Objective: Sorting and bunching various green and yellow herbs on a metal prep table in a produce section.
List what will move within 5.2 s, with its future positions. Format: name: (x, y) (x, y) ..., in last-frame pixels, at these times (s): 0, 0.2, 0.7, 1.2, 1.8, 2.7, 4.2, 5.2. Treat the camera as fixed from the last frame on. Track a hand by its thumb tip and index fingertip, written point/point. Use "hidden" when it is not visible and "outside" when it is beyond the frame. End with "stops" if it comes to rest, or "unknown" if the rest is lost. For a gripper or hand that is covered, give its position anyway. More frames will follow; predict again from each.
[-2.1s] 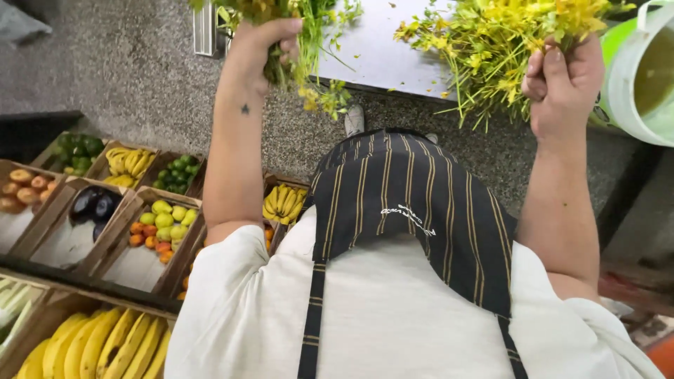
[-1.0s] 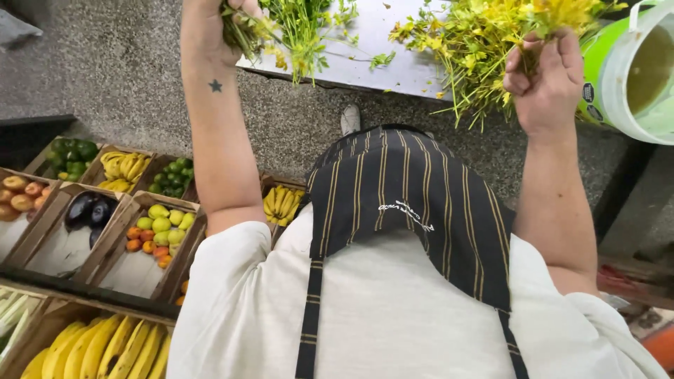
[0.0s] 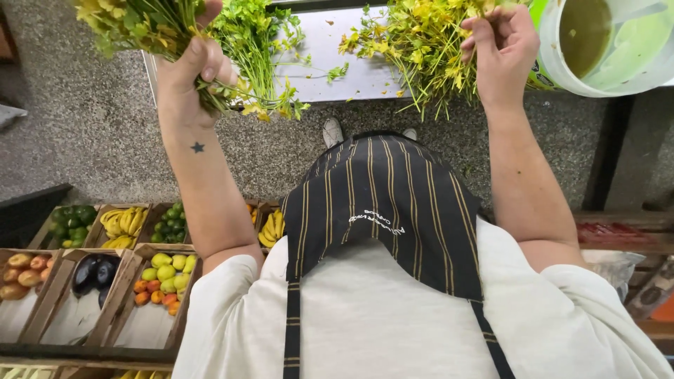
large bunch of green and yellow parsley: (158, 29) (172, 28) (167, 41) (121, 101) (69, 102) (152, 65) (229, 70) (215, 73)
yellowed parsley sprigs: (469, 11) (448, 11) hidden hidden hidden hidden hidden hidden
left hand: (197, 41)/(193, 1) (209, 43)/(214, 7) (201, 53)/(218, 13) (149, 104)/(160, 61) (99, 117)/(130, 84) (158, 34)/(167, 56) (262, 41)/(264, 48) (287, 110)/(285, 109)
right hand: (476, 15)/(481, 22) outside outside (321, 66)/(324, 65) (332, 61)/(329, 58) (238, 104)/(230, 90) (399, 112)/(392, 103) (272, 65)/(271, 55)

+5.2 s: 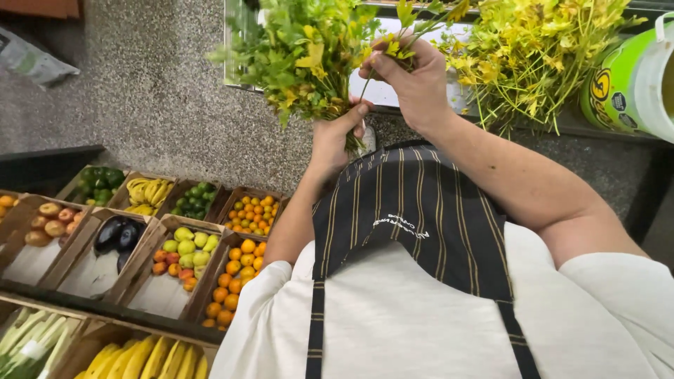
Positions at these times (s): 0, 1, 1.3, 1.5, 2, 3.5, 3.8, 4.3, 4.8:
large bunch of green and yellow parsley: (305, 58) (290, 53) (296, 67) (312, 70) (240, 69) (420, 64) (432, 55) (469, 56) (551, 64)
left hand: (364, 105)/(362, 104) (337, 97)/(335, 93) (360, 105)/(358, 106) (376, 112)/(376, 114) (313, 106)/(311, 107) (438, 107)/(445, 90) (438, 96)/(439, 83) (449, 80)/(446, 72) (455, 70)/(448, 79)
right hand: (373, 58)/(375, 48) (447, 84)/(431, 77) (428, 79)/(420, 65) (426, 73)/(425, 77) (485, 62)/(487, 74) (430, 93)/(437, 86) (432, 83)/(440, 60) (459, 69)/(467, 52) (515, 69)/(524, 56)

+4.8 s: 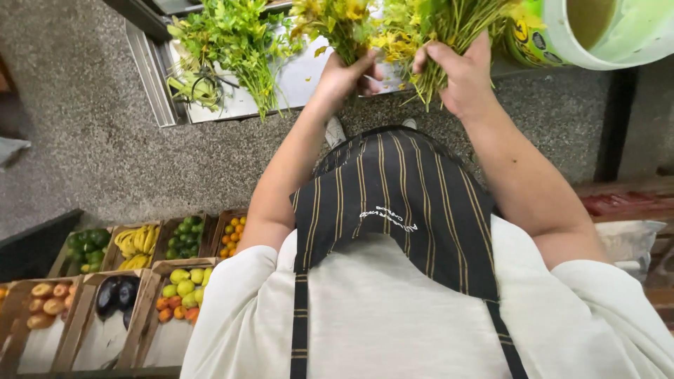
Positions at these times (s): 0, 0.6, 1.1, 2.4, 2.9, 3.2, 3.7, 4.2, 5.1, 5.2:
large bunch of green and yellow parsley: (458, 26) (446, 13) (401, 23) (360, 2) (332, 10) (330, 12) (352, 19) (344, 14) (339, 20) (333, 24)
small bunch of yellowing parsley: (339, 26) (334, 45) stops
left hand: (376, 53)/(374, 61) (402, 47)/(396, 40) outside outside (282, 1)/outside (269, 4)/outside outside outside (304, 0)/outside (295, 6)/outside
right hand: (426, 40)/(431, 26) (421, 51)/(427, 36) (411, 56)/(414, 38) outside (466, 10)/(466, 19) (453, 1)/outside outside/(396, 10) (416, 35)/(420, 4) (372, 14)/(372, 16) (363, 22)/(362, 24)

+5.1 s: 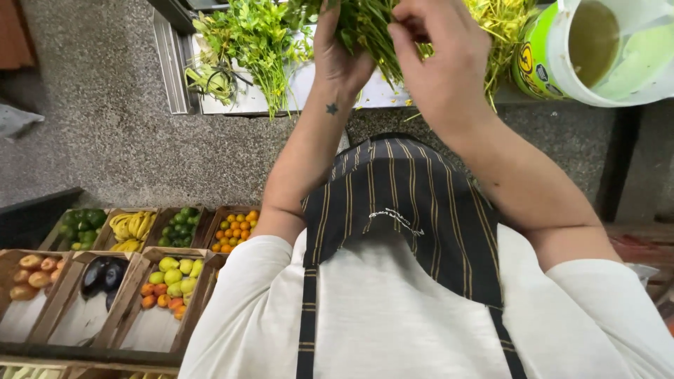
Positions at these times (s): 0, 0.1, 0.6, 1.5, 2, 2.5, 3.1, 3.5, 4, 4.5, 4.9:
large bunch of green and yellow parsley: (366, 23) (361, 26) (369, 30) outside (195, 83) (126, 135) (198, 76) (333, 37) (418, 34) (399, 30) (350, 24)
few green parsley stems: hidden hidden hidden outside (449, 13) (298, 45) hidden hidden hidden hidden hidden
left hand: (336, 0)/outside (327, 3)/outside (326, 4)/outside (377, 32)/(367, 24) (219, 76)/(216, 57) (158, 134)/(150, 118) (221, 87)/(225, 65) (331, 45)/(341, 39) (418, 31)/(417, 35) (419, 15)/(416, 10) (360, 2)/outside
right hand: (400, 18)/(400, 18) (390, 25)/(390, 25) (406, 27)/(408, 19) outside (452, 9)/(447, 1) (304, 57)/(302, 57) (337, 41)/(331, 42) (406, 24)/(398, 27) (460, 54)/(464, 39) (462, 58)/(451, 49) (472, 61)/(462, 46)

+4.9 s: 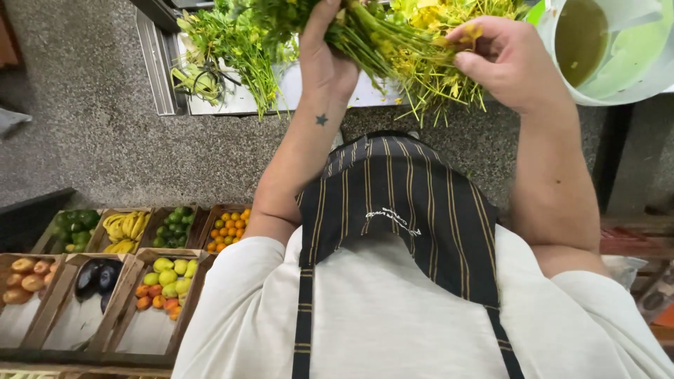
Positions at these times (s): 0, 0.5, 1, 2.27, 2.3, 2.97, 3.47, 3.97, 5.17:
large bunch of green and yellow parsley: (332, 21) (313, 16) (355, 19) (248, 12) (242, 14) (99, 126) (56, 152) (51, 132) (53, 126)
long parsley sprig with yellow leaves: (421, 40) (448, 14) (463, 16) (520, 10) (522, 10) (354, 2) (267, 40) hidden hidden
left hand: outside (328, 1)/(323, 8) (387, 23)/(381, 32) outside outside (117, 125)/(112, 104) (74, 147)/(77, 138) (65, 123)/(77, 117) (72, 120)/(81, 117)
right hand: (455, 59)/(445, 43) (493, 10)/outside (475, 15)/(472, 16) outside outside outside (263, 46)/(269, 44) (265, 41)/(265, 43) (261, 57)/(263, 57)

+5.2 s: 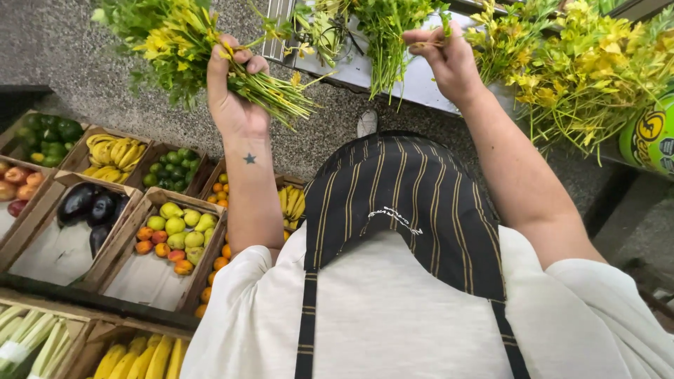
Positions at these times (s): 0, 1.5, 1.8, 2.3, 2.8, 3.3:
large bunch of green and yellow parsley: (195, 51) (369, 26) (364, 27) (293, 63) (264, 95) (196, 59)
left hand: (222, 52)/(224, 49) (394, 30)/(395, 29) (383, 35)/(381, 36) (309, 71)/(309, 68) (285, 106)/(288, 107) (219, 70)/(225, 78)
right hand: (418, 47)/(422, 49) (497, 82)/(494, 87) (582, 78)/(582, 65) outside (457, 67)/(448, 59) (408, 34)/(410, 40)

